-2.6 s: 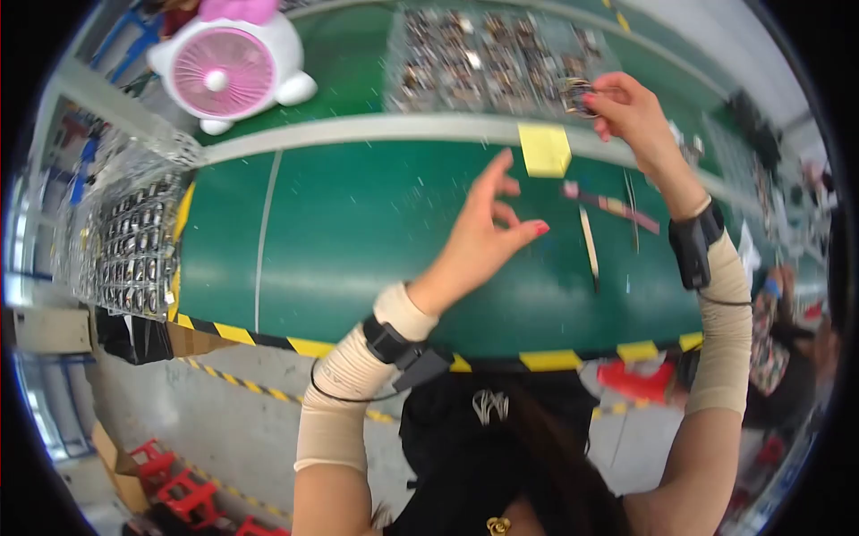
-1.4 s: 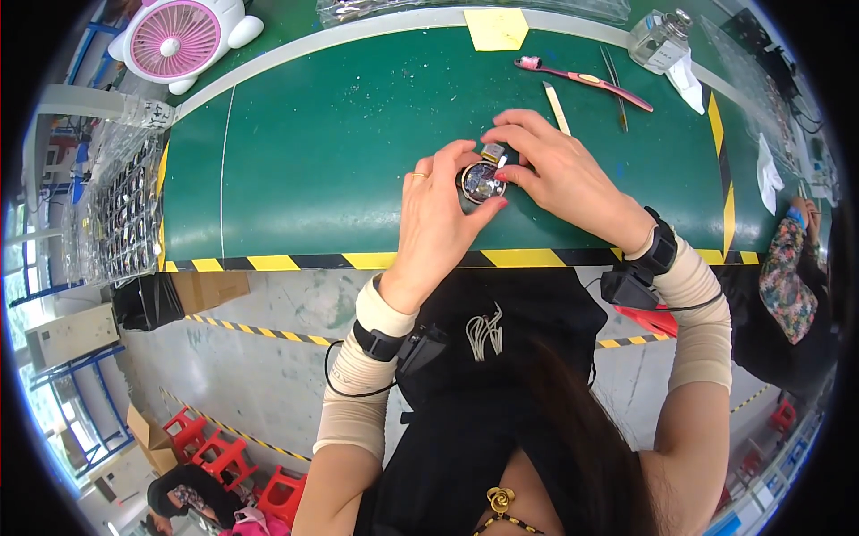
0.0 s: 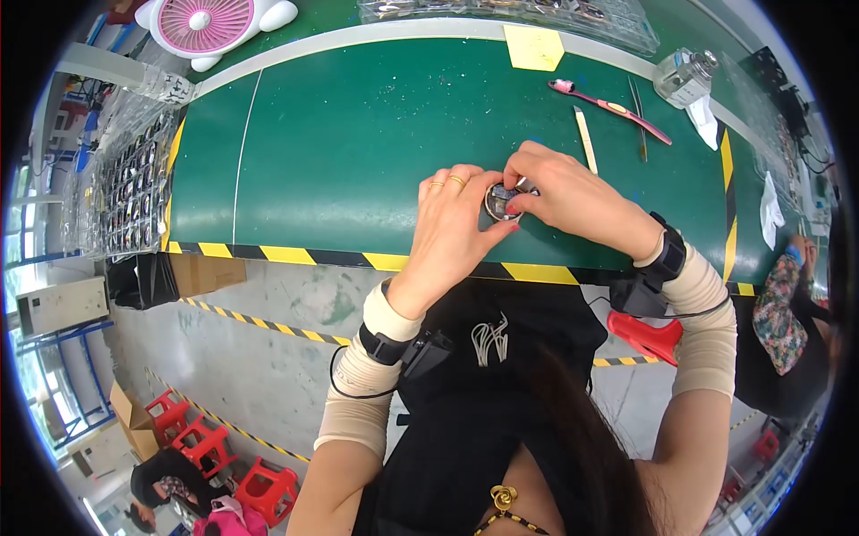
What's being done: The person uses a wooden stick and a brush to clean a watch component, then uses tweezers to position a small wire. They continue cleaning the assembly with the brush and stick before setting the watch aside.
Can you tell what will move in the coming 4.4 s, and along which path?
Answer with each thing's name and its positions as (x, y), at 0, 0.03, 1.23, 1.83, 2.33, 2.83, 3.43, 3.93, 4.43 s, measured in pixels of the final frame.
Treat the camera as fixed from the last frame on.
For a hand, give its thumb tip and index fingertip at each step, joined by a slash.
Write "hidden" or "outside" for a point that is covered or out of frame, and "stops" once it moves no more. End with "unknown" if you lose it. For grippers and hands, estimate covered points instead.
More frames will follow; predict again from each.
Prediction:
round open watch assembly: (503, 202) (503, 203) (504, 199) (502, 194) (501, 193) (498, 200) (485, 192) (473, 189) (473, 198)
wooden stick with black end: (585, 141) (585, 141) (585, 141) (585, 141) (585, 141) (585, 141) (574, 121) (618, 29) (620, 70)
left hand: (506, 222)/(497, 178) (506, 224)/(498, 180) (504, 223)/(494, 177) (500, 219)/(497, 200) (499, 225)/(494, 198) (503, 233)/(491, 200) (486, 217)/(466, 172) (455, 194)/(449, 166) (463, 206)/(452, 178)
right hand: (515, 202)/(514, 186) (514, 204)/(515, 188) (509, 176)/(511, 164) (529, 192)/(529, 179) (600, 89)/(601, 77) (696, 56)/(697, 45) (562, 150)/(571, 136) (594, 48)/(587, 21) (580, 47)/(576, 33)

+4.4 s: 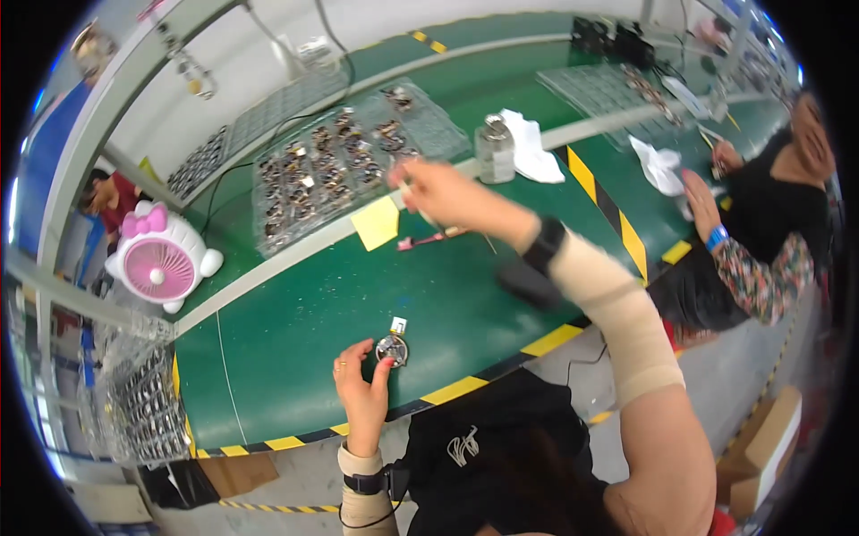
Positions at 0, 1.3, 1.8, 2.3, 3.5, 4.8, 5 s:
round open watch assembly: (392, 351) (408, 343) (405, 346) (403, 343) (403, 343) (411, 345) (411, 345)
wooden stick with black end: (419, 205) (448, 327) (509, 243) (488, 259) stops
pink toothbrush: (432, 239) (432, 239) (432, 239) (432, 231) (525, 112) (447, 318) (443, 322)
left hand: (388, 360)/(369, 344) (427, 357)/(387, 330) (427, 358)/(387, 332) (423, 356)/(385, 331) (424, 353)/(385, 330) (431, 359)/(396, 334) (431, 357)/(396, 333)
right hand: (401, 196)/(394, 185) (448, 330)/(442, 320) (518, 226)/(506, 214) (461, 217)/(442, 204) (532, 107)/(544, 122) (438, 346)/(454, 333) (433, 341)/(451, 329)

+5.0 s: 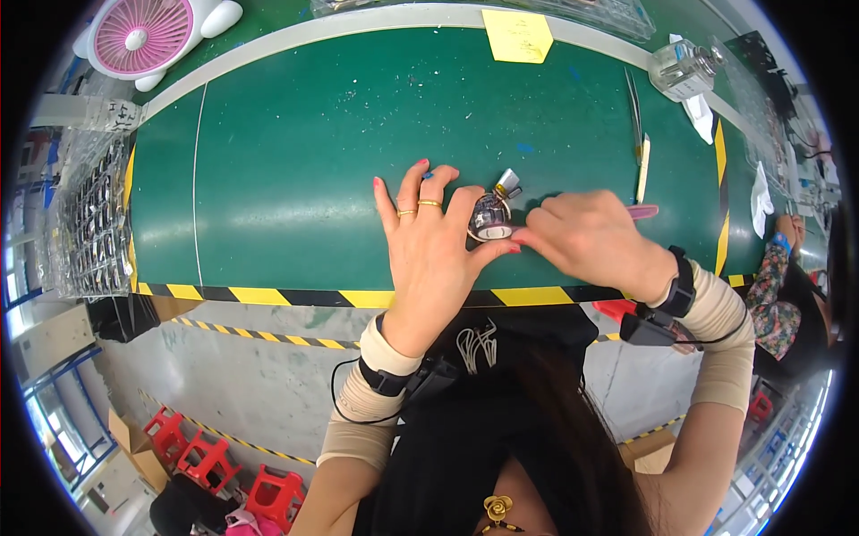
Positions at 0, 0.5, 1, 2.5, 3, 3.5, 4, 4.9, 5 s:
wooden stick with black end: (644, 169) (644, 169) (644, 169) (644, 169) (644, 169) (644, 169) (644, 169) (669, 154) (638, 167)
pink toothbrush: (577, 222) (681, 116) (719, 68) (572, 211) (566, 203) (574, 203) (584, 217) (679, 158) (679, 158)
left hand: (507, 242)/(479, 194) (505, 243)/(471, 197) (506, 243)/(468, 194) (503, 236)/(477, 188) (501, 236)/(473, 188) (504, 238)/(478, 192) (500, 237)/(474, 191) (497, 229)/(477, 182) (491, 229)/(471, 184)
right hand: (525, 226)/(554, 224) (670, 112)/(662, 107) (713, 55)/(711, 76) (512, 235)/(541, 223) (509, 219)/(541, 209) (513, 221)/(546, 211) (532, 229)/(560, 223) (672, 166)/(672, 143) (642, 185)/(636, 155)

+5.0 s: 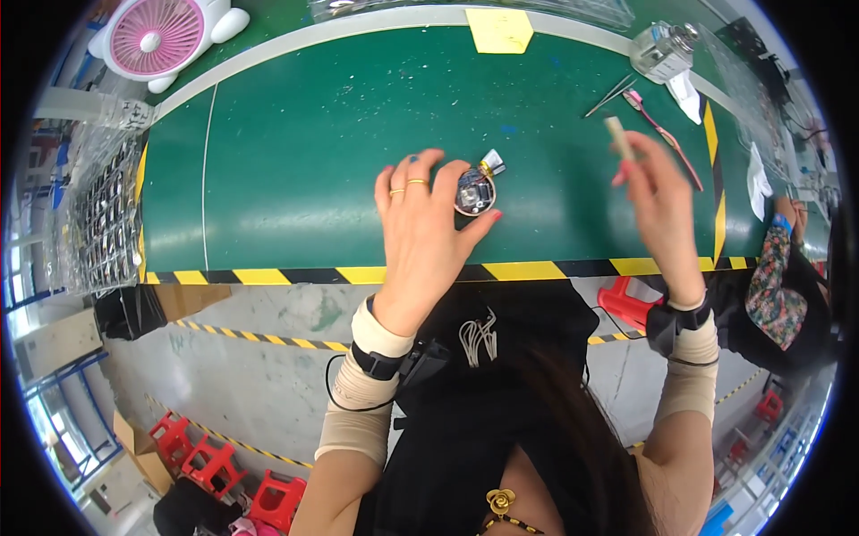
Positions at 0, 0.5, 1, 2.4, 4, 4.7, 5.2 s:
wooden stick with black end: (623, 143) (544, 194) (536, 206) (541, 198) stops
right hand: (629, 162)/(620, 133) (524, 208)/(507, 199) (501, 217)/(490, 200) (497, 199)/(495, 190) stops

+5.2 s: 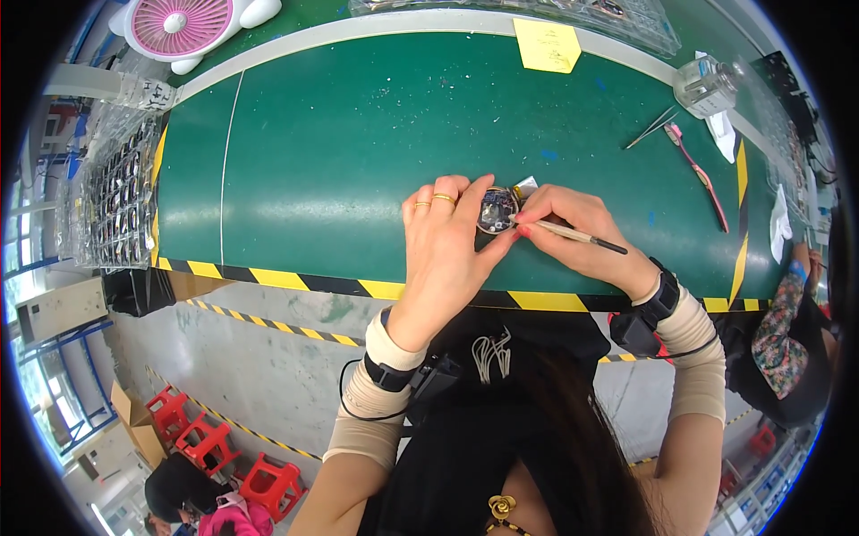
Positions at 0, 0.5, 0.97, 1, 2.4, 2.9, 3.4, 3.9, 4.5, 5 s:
round open watch assembly: (496, 209) (496, 208) (495, 207) (495, 207) (494, 209) (510, 213) (501, 223) (499, 230) stops
wooden stick with black end: (570, 233) (567, 237) (567, 239) (567, 236) (590, 224) (563, 262) (562, 263) (551, 247) (554, 251) (561, 247)
right hand: (526, 228)/(523, 220) (524, 226)/(523, 219) (523, 229)/(522, 222) (524, 226)/(522, 219) (549, 219)/(546, 203) (535, 246)/(532, 231) (530, 245)/(529, 234) (513, 232)/(520, 222) (520, 238)/(526, 230) (520, 240)/(526, 235)

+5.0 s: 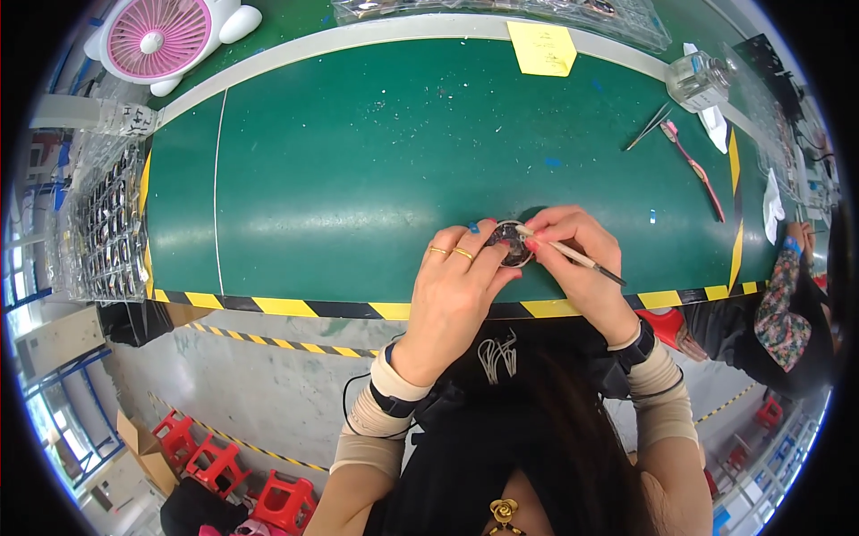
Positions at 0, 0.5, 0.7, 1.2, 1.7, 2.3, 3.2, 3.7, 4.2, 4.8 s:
left hand: (510, 270)/(503, 243) (512, 272)/(505, 245) (510, 271)/(504, 244) (514, 271)/(505, 246) (513, 269)/(504, 245) (510, 269)/(497, 240) (515, 251)/(499, 211) stops
right hand: (529, 249)/(535, 243) (528, 249)/(535, 242) (527, 248)/(535, 242) (531, 249)/(537, 247) (530, 247)/(536, 242) (530, 252)/(535, 248) (524, 240)/(527, 233) (522, 239)/(527, 233) (519, 243)/(522, 239) (528, 233)/(536, 225)

